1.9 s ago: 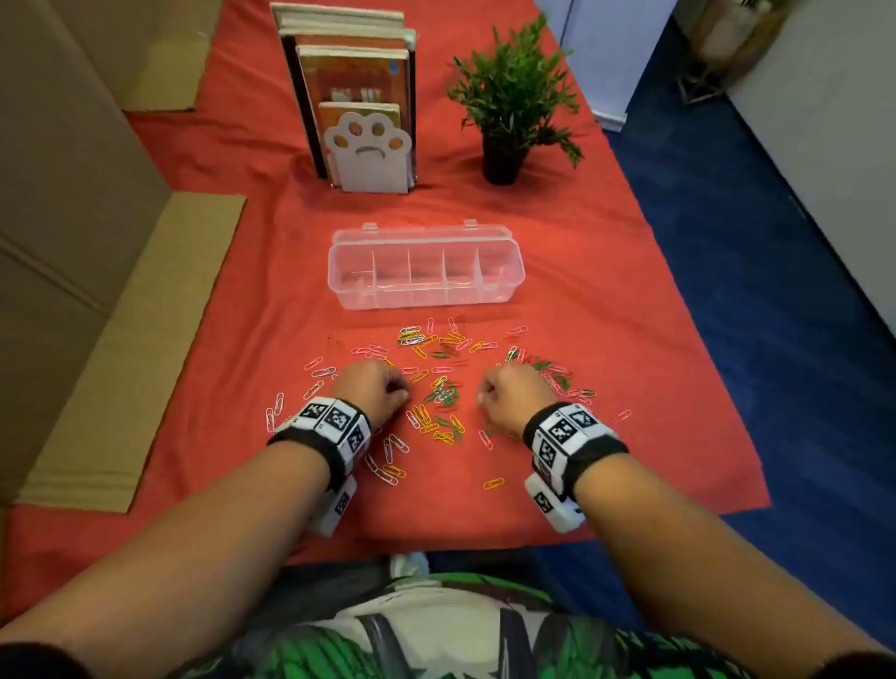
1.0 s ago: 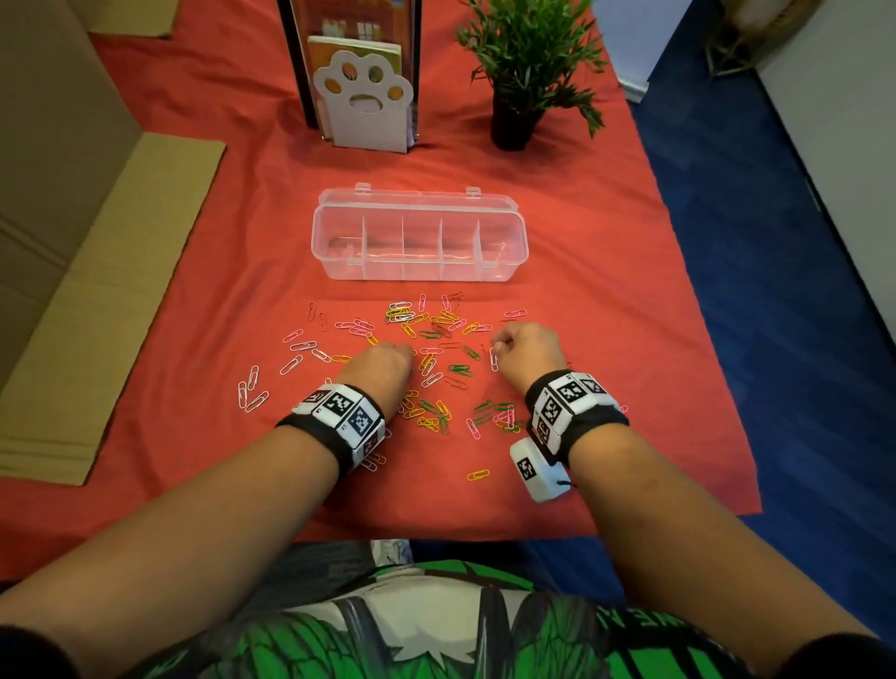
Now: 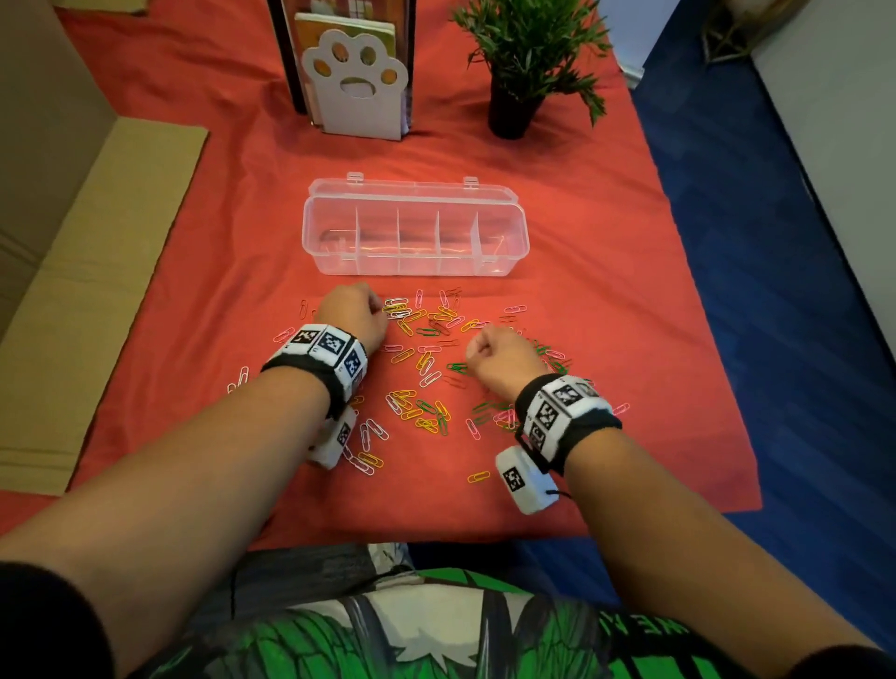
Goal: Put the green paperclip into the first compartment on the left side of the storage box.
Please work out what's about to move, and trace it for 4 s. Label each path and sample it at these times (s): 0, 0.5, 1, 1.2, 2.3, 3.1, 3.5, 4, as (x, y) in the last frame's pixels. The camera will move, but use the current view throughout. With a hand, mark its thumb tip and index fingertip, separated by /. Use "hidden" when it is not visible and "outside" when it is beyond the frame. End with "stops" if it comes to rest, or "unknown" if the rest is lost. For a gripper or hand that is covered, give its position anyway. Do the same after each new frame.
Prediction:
left hand: (382, 307)/(377, 306) (374, 326)/(373, 341) (378, 330)/(373, 324) (379, 332)/(375, 335) (375, 385)/(386, 375) (412, 405)/(419, 395) (420, 401)/(413, 396) (431, 390)/(440, 388)
right hand: (477, 357)/(468, 361) (470, 351)/(456, 339) (485, 335)/(477, 332) (472, 353)/(475, 348) (428, 315)/(424, 309) (455, 344)/(447, 329) (455, 343)/(459, 345) (512, 380)/(514, 389)

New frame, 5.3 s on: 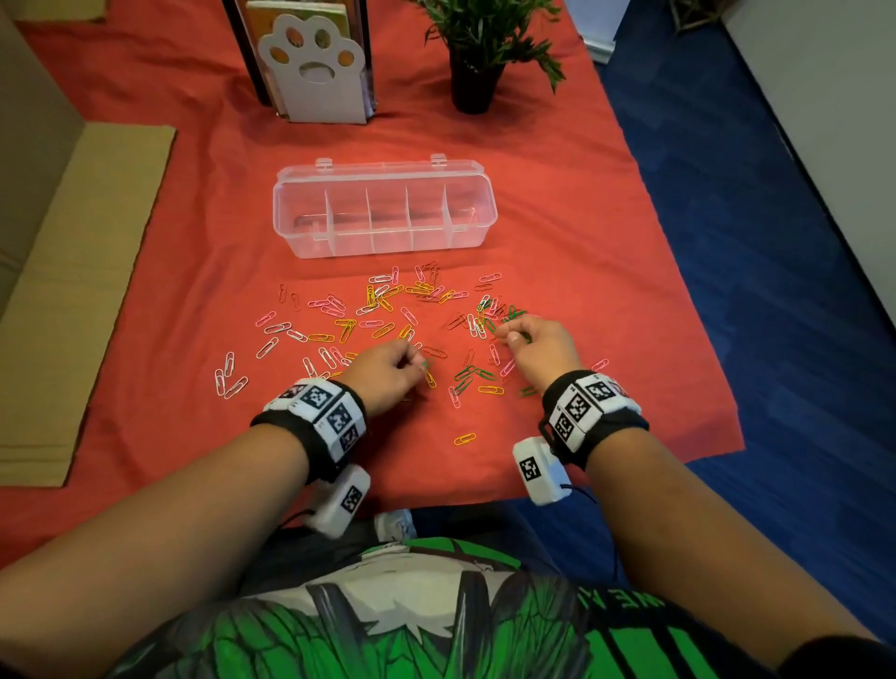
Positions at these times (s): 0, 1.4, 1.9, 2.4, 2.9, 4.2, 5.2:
bunch of green paperclips: hidden hidden (428, 377) (379, 328) (305, 234) (309, 221) (309, 221)
bunch of green paperclips: hidden hidden (585, 379) (515, 332) (433, 278) hidden hidden
left hand: (423, 369)/(424, 371) (452, 354)/(445, 355) (441, 365)/(458, 356) (378, 318)/(394, 306) (293, 203)/(308, 204) (368, 335)/(370, 333) (414, 317)/(431, 316)
right hand: (510, 338)/(492, 338) (524, 387)/(523, 371) (566, 357)/(568, 356) (521, 347)/(515, 353) (424, 260)/(432, 264) (446, 263)/(434, 270) (485, 325)/(468, 328)

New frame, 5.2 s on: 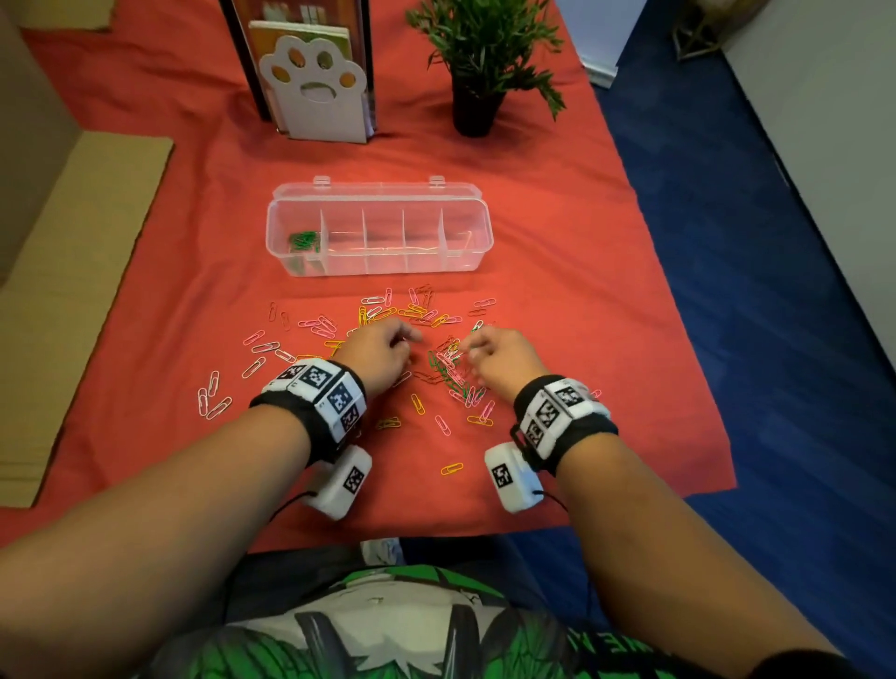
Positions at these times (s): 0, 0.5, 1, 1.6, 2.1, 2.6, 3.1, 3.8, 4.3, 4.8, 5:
left hand: (405, 344)/(422, 342) (426, 367)/(424, 358) (371, 332)/(373, 332) (343, 326)/(361, 326) (369, 354)/(369, 353) (369, 357)/(384, 344) (437, 378)/(438, 368) (407, 357)/(419, 348) (409, 340)/(414, 339) (448, 383)/(433, 379) (411, 395)/(425, 379)
right hand: (477, 353)/(460, 356) (496, 347)/(497, 335) (475, 323)/(470, 324) (483, 333)/(490, 322) (492, 330)/(484, 330) (483, 338)/(487, 340) (486, 350)/(474, 350) (494, 352)/(482, 336) (488, 378)/(488, 386) (508, 372)/(499, 370) (524, 369)/(510, 367)

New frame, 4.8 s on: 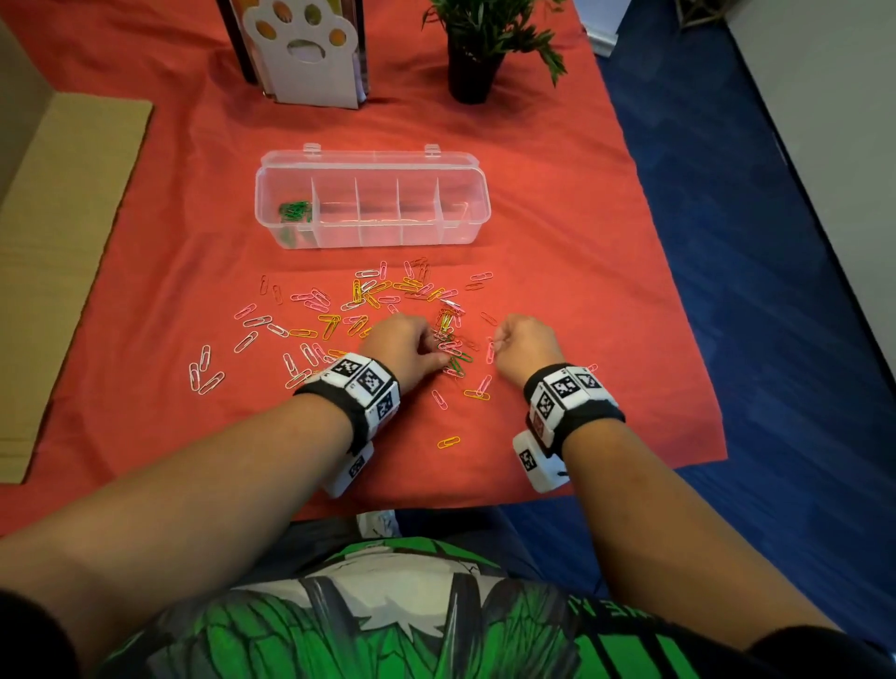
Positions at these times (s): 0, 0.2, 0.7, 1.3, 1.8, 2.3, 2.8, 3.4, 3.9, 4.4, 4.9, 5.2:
bunch of green paperclips: hidden hidden hidden (398, 340) hidden hidden hidden (316, 296) (253, 189) hidden hidden hidden
bunch of green paperclips: hidden hidden (478, 350) (493, 340) (507, 332) (523, 322) (541, 311) (419, 300) (415, 254) (322, 175) hidden hidden
left hand: (444, 356)/(430, 353) (408, 369)/(421, 353) (421, 371)/(417, 366) (408, 330)/(423, 320) (401, 343)/(410, 338) (427, 352)/(426, 342) (426, 347)/(422, 345) (318, 269)/(319, 275) (256, 115)/(271, 152) (248, 220)/(244, 198) (263, 213)/(264, 206) (262, 211)/(262, 200)
right hand: (504, 345)/(495, 344) (521, 343)/(506, 341) (486, 351)/(486, 352) (482, 354)/(483, 357) (490, 334)/(480, 327) (479, 352)/(456, 353) (534, 295)/(517, 287) (422, 281)/(398, 280) (414, 244)/(389, 240) (324, 182)/(296, 168) (322, 262)/(310, 261) (324, 264)/(311, 249)

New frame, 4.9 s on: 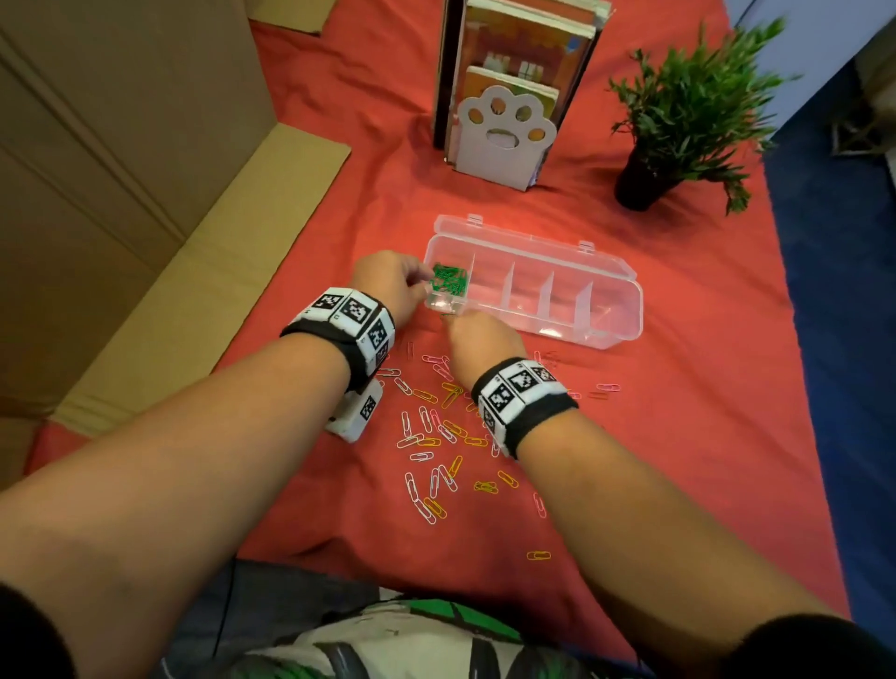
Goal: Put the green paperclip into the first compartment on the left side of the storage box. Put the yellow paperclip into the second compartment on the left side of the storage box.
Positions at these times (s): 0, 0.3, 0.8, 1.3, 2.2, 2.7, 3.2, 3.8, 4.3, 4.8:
bunch of yellow paperclips: hidden hidden hidden hidden hidden hidden (533, 448) (515, 438) (500, 431) hidden
left hand: (431, 283)/(431, 274) (432, 281)/(431, 268) (433, 284)/(431, 272) (418, 391)/(423, 384) (446, 472)/(447, 465) (459, 462)/(460, 455) (408, 412)/(418, 414) (431, 436)/(420, 430) (413, 392)/(429, 387) (430, 387)/(423, 384)
right hand: (467, 340)/(453, 331) (467, 340)/(456, 319) (464, 339)/(459, 332) (502, 344)/(492, 353) (527, 530)/(523, 516) (503, 493)/(488, 472) (534, 439)/(525, 433) (485, 432)/(476, 417) (489, 407)/(482, 406) (474, 425)/(458, 408)

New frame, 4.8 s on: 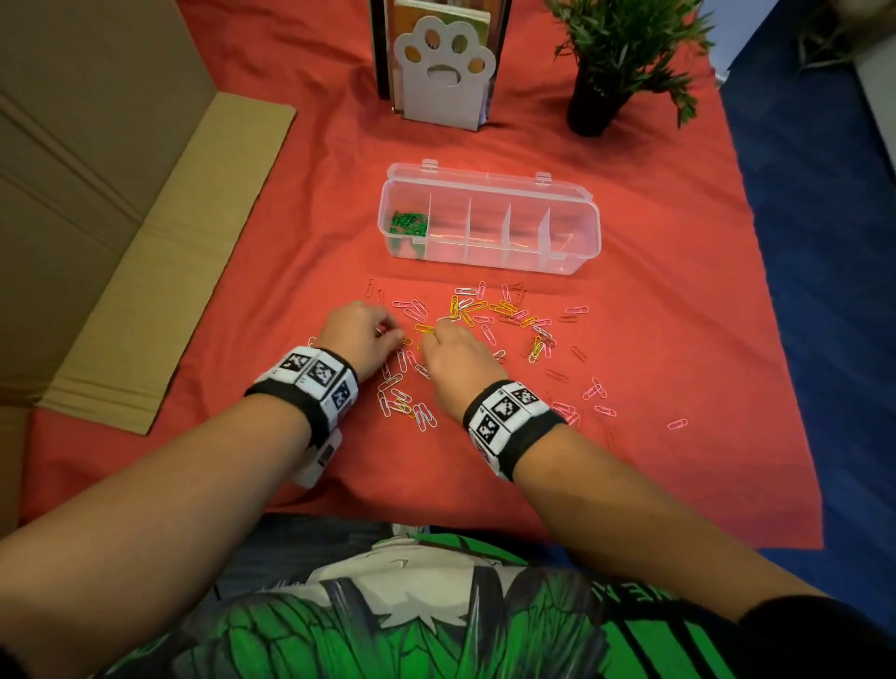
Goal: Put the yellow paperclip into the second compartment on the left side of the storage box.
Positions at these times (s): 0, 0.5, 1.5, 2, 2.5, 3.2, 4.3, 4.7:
bunch of yellow paperclips: hidden hidden hidden (501, 317) (537, 392) hidden (576, 360) hidden
left hand: (401, 328)/(396, 328) (395, 325)/(397, 326) (423, 338)/(421, 338) (410, 329)/(427, 322) (414, 364)/(416, 364) (400, 374)/(397, 373) (461, 303)/(460, 324) (464, 300)/(450, 297)
right hand: (447, 358)/(431, 345) (473, 334)/(463, 332) (465, 336)/(461, 335) (501, 322)/(496, 304) (524, 370)/(508, 365) (553, 433)/(560, 420) (566, 335)/(557, 336) (515, 305)/(515, 307)

